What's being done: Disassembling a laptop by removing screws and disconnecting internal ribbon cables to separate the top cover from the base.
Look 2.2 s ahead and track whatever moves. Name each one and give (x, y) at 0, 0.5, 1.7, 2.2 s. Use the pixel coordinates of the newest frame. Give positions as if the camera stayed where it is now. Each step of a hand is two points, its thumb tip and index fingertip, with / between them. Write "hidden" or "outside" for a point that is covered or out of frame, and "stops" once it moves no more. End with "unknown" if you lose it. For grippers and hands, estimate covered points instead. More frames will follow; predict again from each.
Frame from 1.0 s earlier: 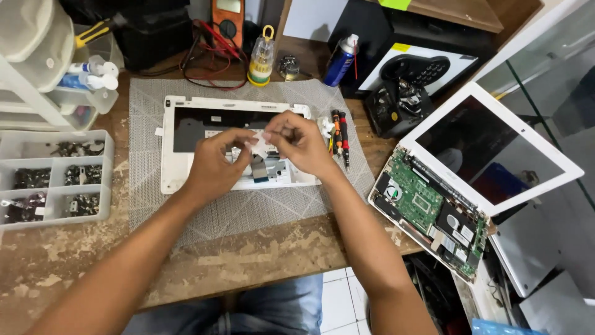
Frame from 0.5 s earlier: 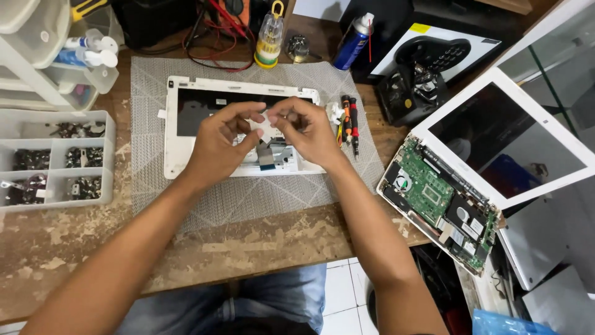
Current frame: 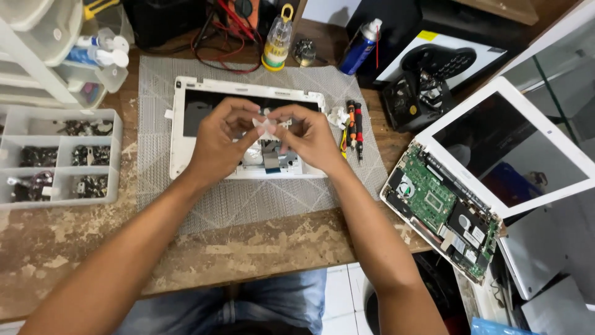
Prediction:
left hand: (265, 130)/(259, 107) (261, 127)/(263, 115) (247, 116)/(260, 110) (263, 132)/(263, 117)
right hand: (270, 130)/(267, 116) (261, 131)/(259, 122) (270, 136)/(281, 132) (268, 141)/(281, 138)

